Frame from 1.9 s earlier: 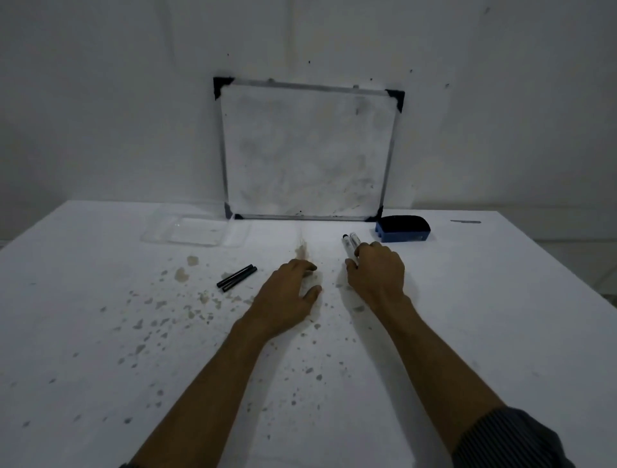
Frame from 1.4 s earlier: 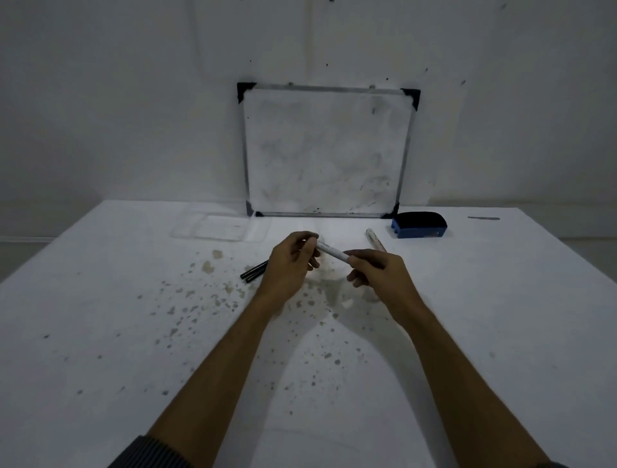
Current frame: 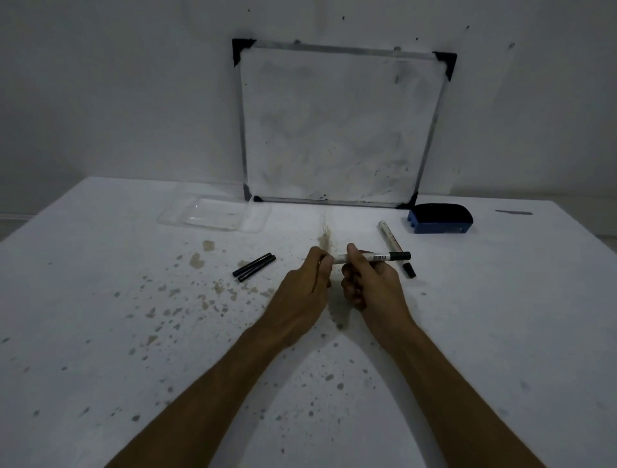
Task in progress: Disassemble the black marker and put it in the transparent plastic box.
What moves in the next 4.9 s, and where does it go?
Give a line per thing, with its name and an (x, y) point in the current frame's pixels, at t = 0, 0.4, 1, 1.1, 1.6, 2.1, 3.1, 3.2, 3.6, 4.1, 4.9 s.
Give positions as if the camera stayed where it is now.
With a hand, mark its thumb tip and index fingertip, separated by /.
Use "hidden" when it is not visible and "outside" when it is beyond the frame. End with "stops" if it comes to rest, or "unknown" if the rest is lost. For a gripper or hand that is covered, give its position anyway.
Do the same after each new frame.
white marker with black label: (371, 258) (368, 258) (377, 260) (379, 258) (385, 253) (356, 263) (380, 254) (365, 269) (360, 282) hidden hidden
black ink cartridge: hidden hidden hidden hidden hidden (306, 294) (329, 288) (329, 286) (323, 278) (272, 261) (210, 208)
left hand: (332, 259)/(334, 273) (329, 258)/(327, 282) (317, 269)/(314, 267) (316, 273)/(311, 266) (312, 261)/(346, 272) (309, 266)/(344, 271) (318, 278)/(330, 284) (321, 277)/(328, 284) (316, 267)/(319, 276) (254, 224)/(262, 247) (196, 250)/(176, 232)
right hand: (349, 246)/(343, 264) (344, 248)/(341, 267) (359, 244)/(347, 257) (362, 244)/(350, 255) (358, 248)/(355, 256) (328, 265)/(333, 269) (379, 259)/(377, 255) (362, 271)/(364, 260) (349, 285)/(348, 254) (290, 272)/(290, 267) (226, 209)/(229, 204)

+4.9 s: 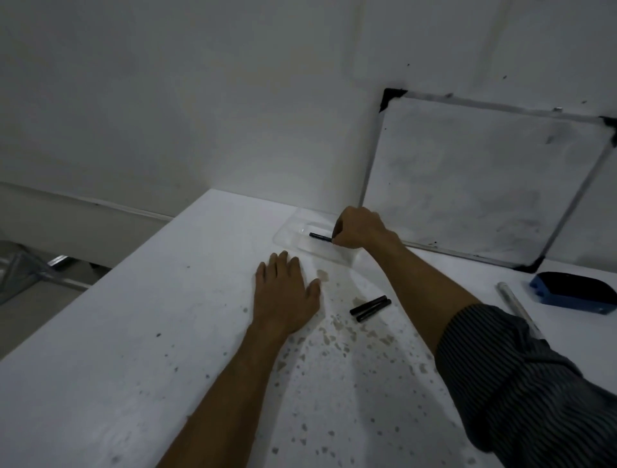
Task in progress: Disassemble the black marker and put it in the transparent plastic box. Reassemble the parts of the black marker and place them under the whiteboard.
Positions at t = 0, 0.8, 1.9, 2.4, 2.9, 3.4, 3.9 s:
white marker with black label: hidden hidden (438, 328) (398, 340) (334, 298) (334, 296) (412, 317)
black ink cartridge: (368, 305) (368, 305) (368, 305) (368, 305) (368, 305) (372, 300) (469, 316)
left hand: (316, 280)/(293, 256) (418, 328)/(414, 310) (416, 338)/(420, 319) (399, 340)/(401, 321) (337, 296)/(339, 294) (338, 294)/(340, 293) (413, 315)/(423, 298)
right hand: (338, 241)/(339, 236) (462, 310)/(454, 303) (488, 329)/(477, 320) (433, 336)/(425, 323) (377, 297)/(373, 284) (373, 294)/(369, 293) (487, 308)/(477, 307)

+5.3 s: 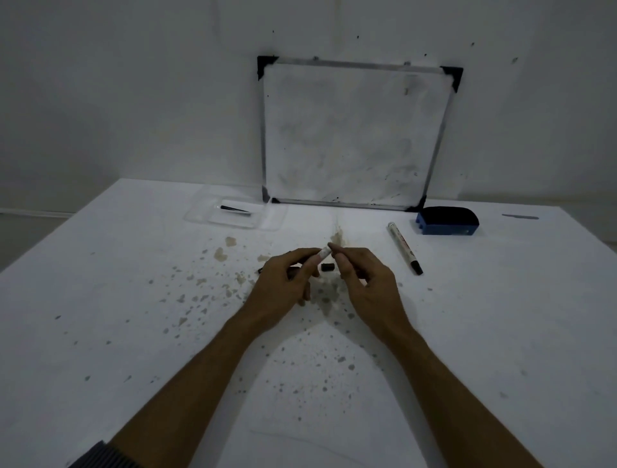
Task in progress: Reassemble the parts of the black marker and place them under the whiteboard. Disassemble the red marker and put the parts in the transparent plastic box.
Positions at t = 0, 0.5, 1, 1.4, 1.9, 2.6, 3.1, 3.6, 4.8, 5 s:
white marker with black label: (313, 261) (312, 263) (314, 267) (318, 275) (319, 273) (320, 244) (349, 221) (337, 208) (342, 208) (342, 208)
white marker with red label: (405, 248) (405, 248) (405, 248) (405, 248) (405, 248) (405, 248) (405, 248) (405, 248) (389, 247) (370, 251)
small black end cap: (328, 267) (333, 267) (351, 258) (345, 263) (339, 261) (303, 217) (324, 201) (314, 203) stops
left hand: (320, 256)/(325, 249) (317, 257)/(323, 251) (319, 262)/(328, 257) (325, 273)/(334, 261) (318, 265)/(332, 270) (314, 229)/(321, 232) (330, 240)/(315, 224) (339, 253)/(322, 228) (355, 256)/(345, 237) (330, 235)/(333, 228)
right hand: (342, 256)/(335, 243) (334, 270)/(328, 263) (360, 252)/(350, 249) (350, 257)/(343, 255) (345, 263)/(340, 251) (329, 259)/(339, 247) (352, 222)/(357, 220) (342, 207)/(347, 203) (405, 256)/(405, 252) (382, 252)/(379, 247)

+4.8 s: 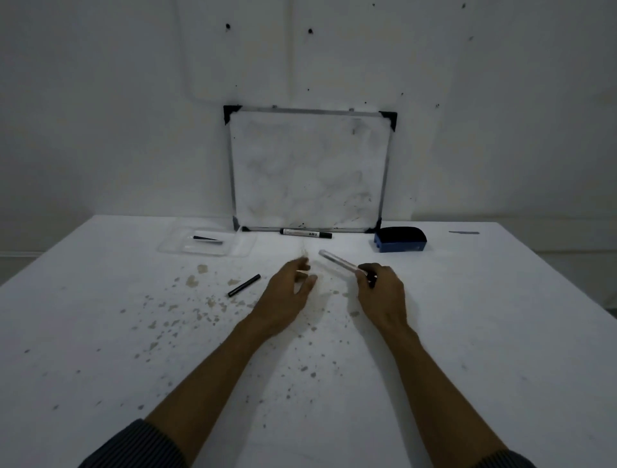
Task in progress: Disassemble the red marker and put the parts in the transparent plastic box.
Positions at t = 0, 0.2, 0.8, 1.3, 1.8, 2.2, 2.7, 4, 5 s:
white marker with red label: (347, 264) (328, 269) (334, 265) (333, 267) (334, 264) (329, 266) (331, 266) (341, 259) (310, 270)
left hand: (315, 274)/(307, 258) (291, 256)/(294, 250) (307, 275)/(308, 276) (301, 270)/(301, 297) (302, 273)/(303, 289) (295, 266)/(292, 296) (302, 273)/(303, 296) (278, 268)/(309, 275) (271, 259)/(312, 265)
right hand: (361, 271)/(361, 269) (337, 269)/(335, 265) (326, 259)/(318, 277) (321, 260)/(314, 281) (321, 258)/(311, 274) (312, 261)/(307, 276) (312, 262)/(307, 282) (329, 251)/(320, 264) (289, 276)/(296, 270)

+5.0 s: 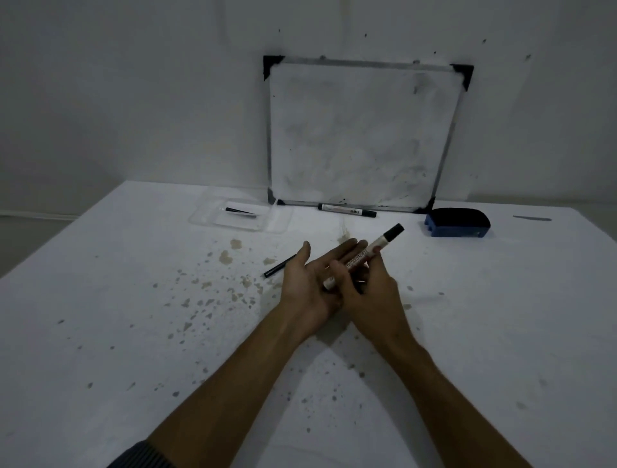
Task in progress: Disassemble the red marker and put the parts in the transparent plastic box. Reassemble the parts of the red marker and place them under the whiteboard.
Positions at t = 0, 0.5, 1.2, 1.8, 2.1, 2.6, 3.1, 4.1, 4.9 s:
white marker with red label: (363, 257) (385, 262) (390, 262) (379, 262) (372, 261) hidden hidden (382, 272) (243, 263)
black ink cartridge: hidden (338, 291) (341, 283) (338, 268) (306, 270) (243, 196) (243, 210) stops
left hand: (314, 240)/(360, 249) (355, 279)/(375, 286) (341, 276)/(356, 275) (332, 262)/(337, 268) (305, 256)/(304, 264) (223, 247)/(201, 234) (225, 248)/(202, 232) (324, 292)/(317, 259) (250, 262)/(251, 256)
right hand: (337, 261)/(344, 254) (363, 255)/(366, 272) (383, 267)/(393, 264) (350, 269)/(346, 262) (312, 273)/(310, 271) (257, 199)/(262, 197) (255, 211)/(264, 205) (380, 280)/(393, 279) (296, 247)/(296, 233)

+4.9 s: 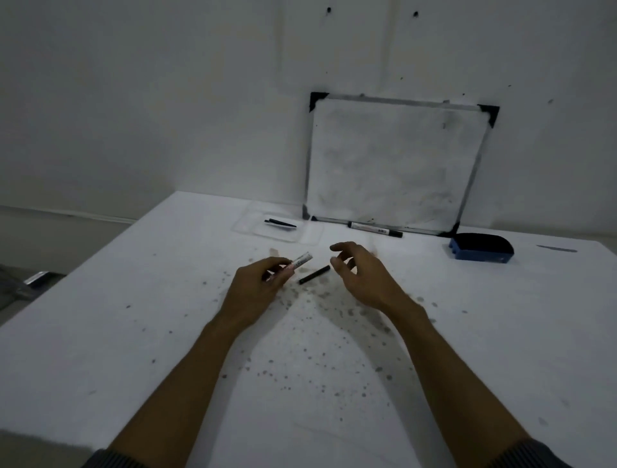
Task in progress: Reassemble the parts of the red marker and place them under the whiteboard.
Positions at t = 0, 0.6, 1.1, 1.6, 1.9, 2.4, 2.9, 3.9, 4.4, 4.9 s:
white marker with red label: (290, 266) (315, 247) (358, 263) (367, 271) (367, 270) (347, 252) (363, 268) (364, 268) (369, 252) (385, 239)
small white end cap: (370, 288) (370, 288) (370, 288) (370, 288) (370, 288) (369, 288) (395, 263) (379, 262) (347, 232) (359, 234)
black ink cartridge: (314, 275) (366, 235) (392, 250) (391, 263) (387, 260) hidden hidden hidden hidden hidden
left hand: (291, 267)/(291, 263) (317, 247)/(321, 236) (358, 264)/(360, 252) (365, 275)/(369, 263) (362, 272)/(366, 261) (341, 251)/(348, 252) (361, 270)/(366, 260) (357, 265)/(365, 272) (361, 248)/(369, 252) (354, 269)/(340, 252)
right hand: (333, 257)/(332, 245) (377, 245)/(373, 244) (409, 256)/(400, 252) (406, 258)/(397, 255) (398, 258)/(394, 247) (365, 290)/(360, 277) (401, 262)/(394, 257) (386, 262)/(381, 254) (372, 265)/(374, 257) (392, 244)/(394, 240)

